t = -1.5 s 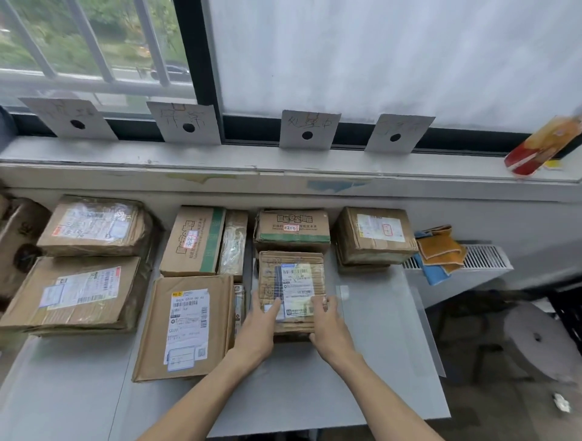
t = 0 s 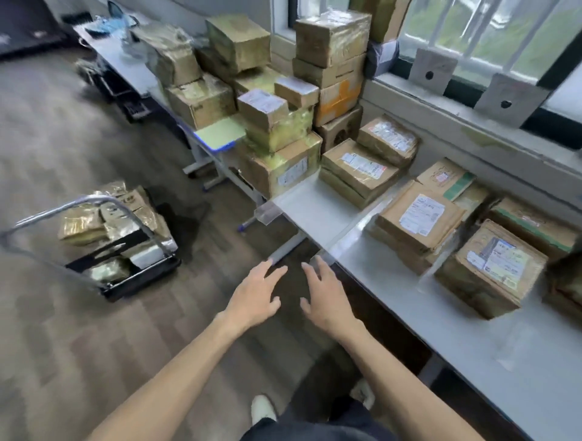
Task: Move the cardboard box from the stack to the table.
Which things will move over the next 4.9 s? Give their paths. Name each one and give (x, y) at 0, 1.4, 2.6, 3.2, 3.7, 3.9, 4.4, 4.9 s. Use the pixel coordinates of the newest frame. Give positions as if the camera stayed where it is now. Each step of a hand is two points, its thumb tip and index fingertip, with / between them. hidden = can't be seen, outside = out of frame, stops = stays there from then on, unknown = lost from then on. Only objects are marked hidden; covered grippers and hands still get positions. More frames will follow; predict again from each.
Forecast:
small cardboard box with red-stamped label: (263, 108) (263, 108) (275, 103) (324, 86) (387, 110) (434, 130) (572, 202) outside
left hand: (279, 294)/(285, 261) (218, 192)/(226, 168) (256, 111)/(281, 82) (301, 95)/(334, 54) (357, 121)/(405, 69) (401, 140)/(465, 85) (519, 205)/outside (540, 252)/outside
right hand: (300, 297)/(304, 259) (239, 191)/(260, 167) (270, 120)/(294, 99) (316, 108)/(347, 68) (378, 134)/(419, 91) (424, 155)/(475, 107) (545, 228)/outside (565, 279)/outside

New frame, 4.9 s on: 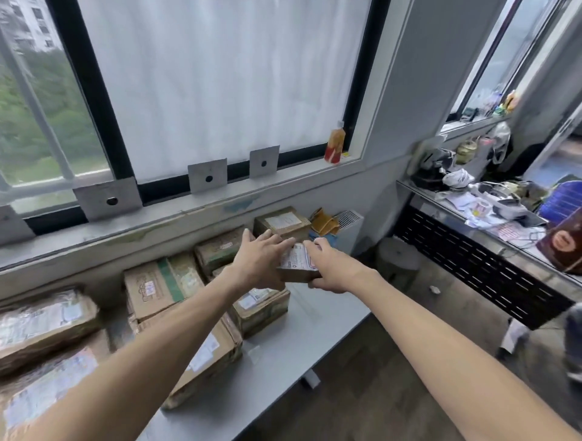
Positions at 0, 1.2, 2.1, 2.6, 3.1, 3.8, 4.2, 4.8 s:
small cardboard box with red-stamped label: (297, 261) (331, 263) (285, 216) (277, 214) stops
left hand: (286, 283)/(295, 235) (328, 275)/(319, 243) (284, 222)/(275, 206) (281, 222)/(270, 207) (289, 228)/(274, 214) (321, 262)/(297, 244) (323, 308)/(290, 283) outside
right hand: (309, 282)/(306, 238) (347, 269)/(335, 243) (299, 214)/(293, 201) (295, 214)/(287, 201) (304, 229)/(295, 211) (350, 258)/(337, 234) (343, 299)/(321, 270) outside

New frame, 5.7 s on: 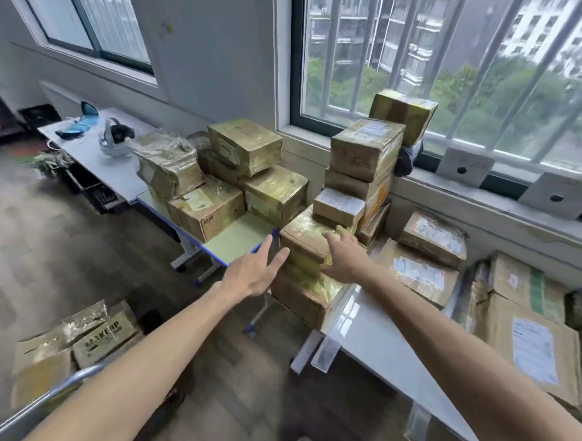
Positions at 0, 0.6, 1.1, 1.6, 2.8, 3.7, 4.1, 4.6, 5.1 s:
small cardboard box with white label: (339, 206) (339, 206) (340, 206) (360, 210) outside outside outside outside outside
left hand: (286, 249)/(268, 232) (298, 199)/(289, 188) (328, 191)/(330, 181) (339, 207)/(354, 180) outside outside outside outside outside
right hand: (319, 267)/(325, 229) (337, 224)/(352, 195) (342, 222)/(361, 202) (357, 229)/(388, 202) outside outside outside outside outside

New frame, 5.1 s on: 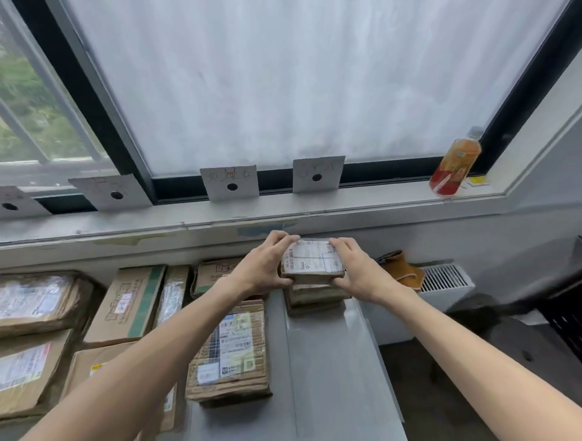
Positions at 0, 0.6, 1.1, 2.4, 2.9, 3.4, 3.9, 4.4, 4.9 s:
small cardboard box with white label: (312, 260) (316, 245) (314, 237) stops
left hand: (293, 282)/(298, 236) (300, 260)/(304, 228) (298, 257)/(299, 230) (240, 333)/(243, 281) outside/(189, 399) outside outside outside outside
right hand: (329, 281)/(329, 240) (335, 257)/(331, 224) (333, 252)/(334, 220) (303, 335)/(302, 283) outside/(233, 367) outside outside outside outside

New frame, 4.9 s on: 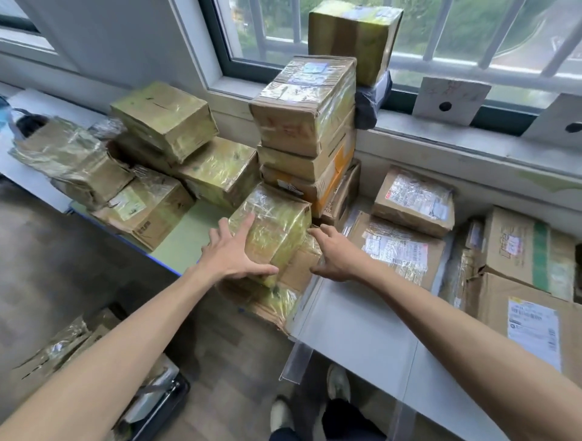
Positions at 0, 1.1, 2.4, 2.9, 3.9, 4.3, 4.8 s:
medium cardboard box wrapped in yellow tape: (268, 229) (303, 286) (357, 328) (439, 355) outside outside outside
left hand: (278, 270)/(252, 211) (243, 312)/(281, 220) (303, 365)/(363, 272) (385, 394)/(501, 291) outside outside outside
right hand: (309, 269)/(308, 227) (300, 295)/(350, 257) (358, 364)/(429, 272) outside/(537, 321) outside outside outside

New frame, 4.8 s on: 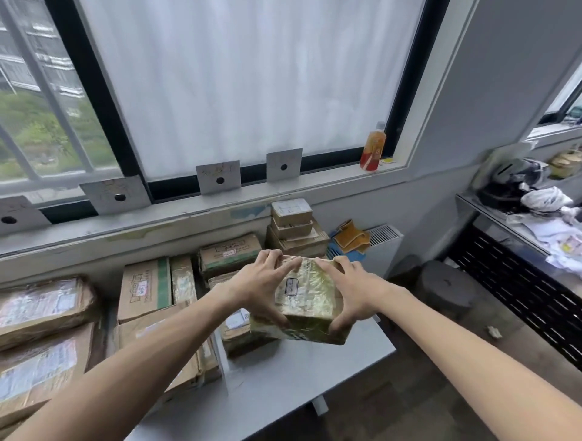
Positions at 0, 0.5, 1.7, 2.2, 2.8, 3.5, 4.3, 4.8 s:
medium cardboard box wrapped in yellow tape: (303, 298) (343, 295) (319, 267) (318, 272) (314, 274) (316, 274) (316, 274) hidden
left hand: (288, 323)/(301, 253) (336, 316)/(337, 261) (321, 286)/(306, 246) (319, 290)/(303, 253) (317, 292)/(302, 256) (315, 327)/(311, 292) outside/(279, 411) outside
right hand: (328, 330)/(316, 256) (375, 312)/(350, 259) (340, 279)/(323, 243) (341, 282)/(323, 247) (334, 284)/(321, 249) (358, 312)/(345, 274) (338, 422)/(306, 380) outside

